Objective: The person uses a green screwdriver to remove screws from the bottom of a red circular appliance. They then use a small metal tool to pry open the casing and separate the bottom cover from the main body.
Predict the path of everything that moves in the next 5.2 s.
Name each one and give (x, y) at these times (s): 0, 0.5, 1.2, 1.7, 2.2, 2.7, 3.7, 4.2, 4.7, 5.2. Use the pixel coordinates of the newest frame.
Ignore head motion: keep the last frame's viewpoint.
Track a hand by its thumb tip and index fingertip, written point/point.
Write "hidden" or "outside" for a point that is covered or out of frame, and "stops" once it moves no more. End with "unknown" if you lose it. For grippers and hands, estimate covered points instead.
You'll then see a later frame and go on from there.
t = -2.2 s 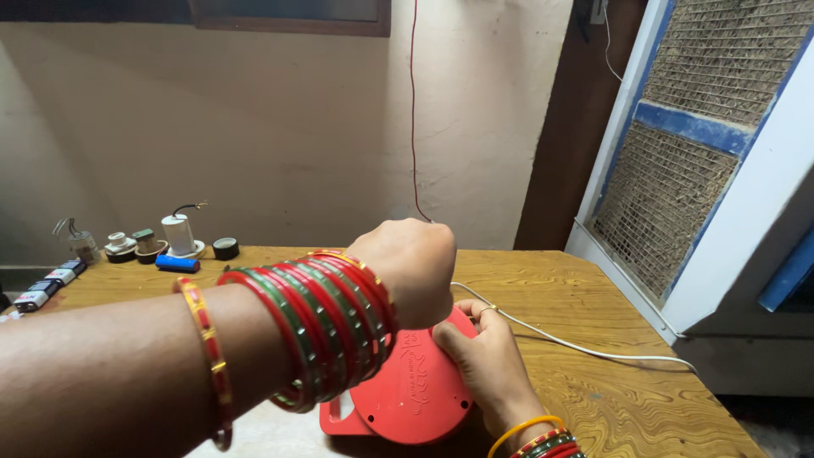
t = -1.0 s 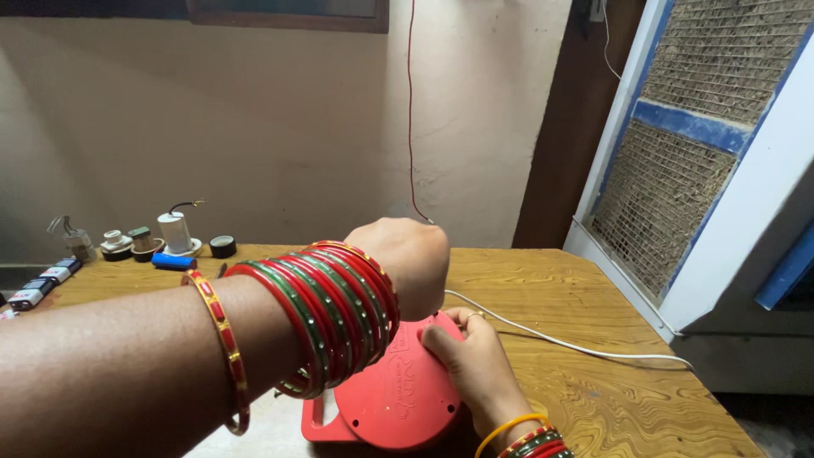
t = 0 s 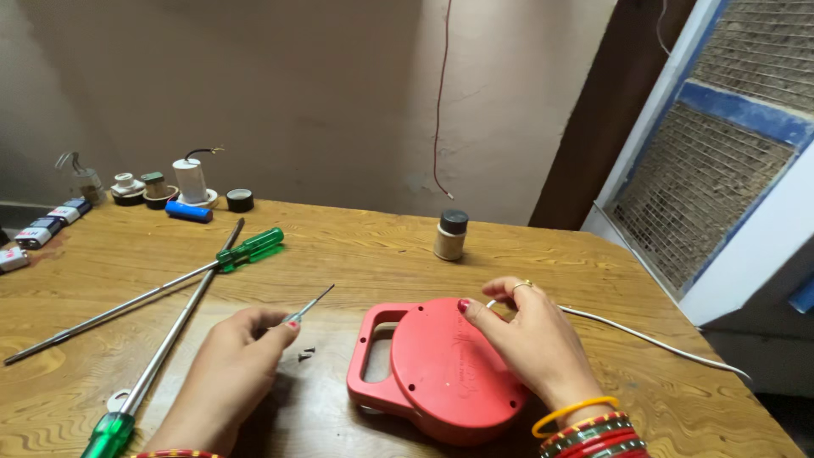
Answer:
red circular extension reel with handle: (445, 369) (429, 356) (423, 362) (429, 359) (438, 346) (433, 349) (440, 358) (445, 356) (442, 337) (452, 332)
small clear tester screwdriver: (296, 318) (290, 315) (297, 309) (264, 349) stops
left hand: (292, 320)/(288, 328) (286, 327)/(271, 319) (311, 330)/(298, 338) (354, 344)/(371, 357) (349, 328)/(372, 334) (348, 339)/(374, 335) (356, 320)/(366, 305) (364, 303)/(383, 276) (377, 303)/(379, 282) (413, 334)/(401, 283)
right hand: (464, 305)/(490, 294) (395, 388)/(436, 287) (409, 429)/(434, 298) (405, 404)/(426, 286) (414, 382)/(437, 280) (417, 388)/(434, 281) (471, 276)/(467, 268) (483, 268)/(463, 301) (499, 273)/(473, 291) (522, 257)/(497, 277)

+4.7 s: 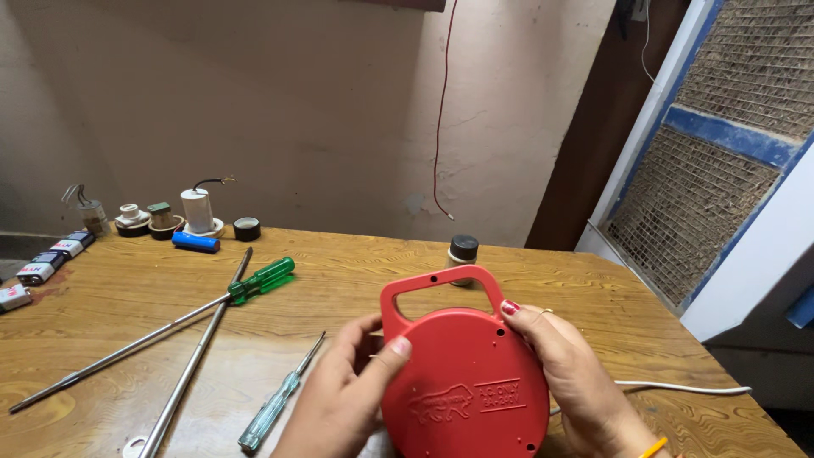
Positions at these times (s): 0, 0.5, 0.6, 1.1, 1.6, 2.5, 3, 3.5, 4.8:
red circular extension reel with handle: (463, 375) (474, 371) (476, 371) (497, 373) (488, 366) (475, 364) (468, 361) (476, 368) (491, 337)
small clear tester screwdriver: (282, 396) (282, 396) (282, 396) (282, 396) (282, 396) (282, 396) (289, 384) (332, 332) (561, 350)
left hand: (398, 342)/(397, 318) (434, 374)/(419, 319) (442, 375)/(420, 317) (467, 395)/(446, 317) (460, 386)/(421, 317) (408, 385)/(417, 326) (293, 398)/(281, 379) (326, 335)/(320, 316) (511, 397)/(516, 371)
right hand: (519, 310)/(492, 327) (541, 294)/(517, 314) (535, 317)/(514, 311) (556, 331)/(533, 326) (553, 321)/(534, 311) (538, 308)/(499, 313) (530, 308)/(493, 309) (536, 316)/(507, 316) (573, 291)/(518, 295)

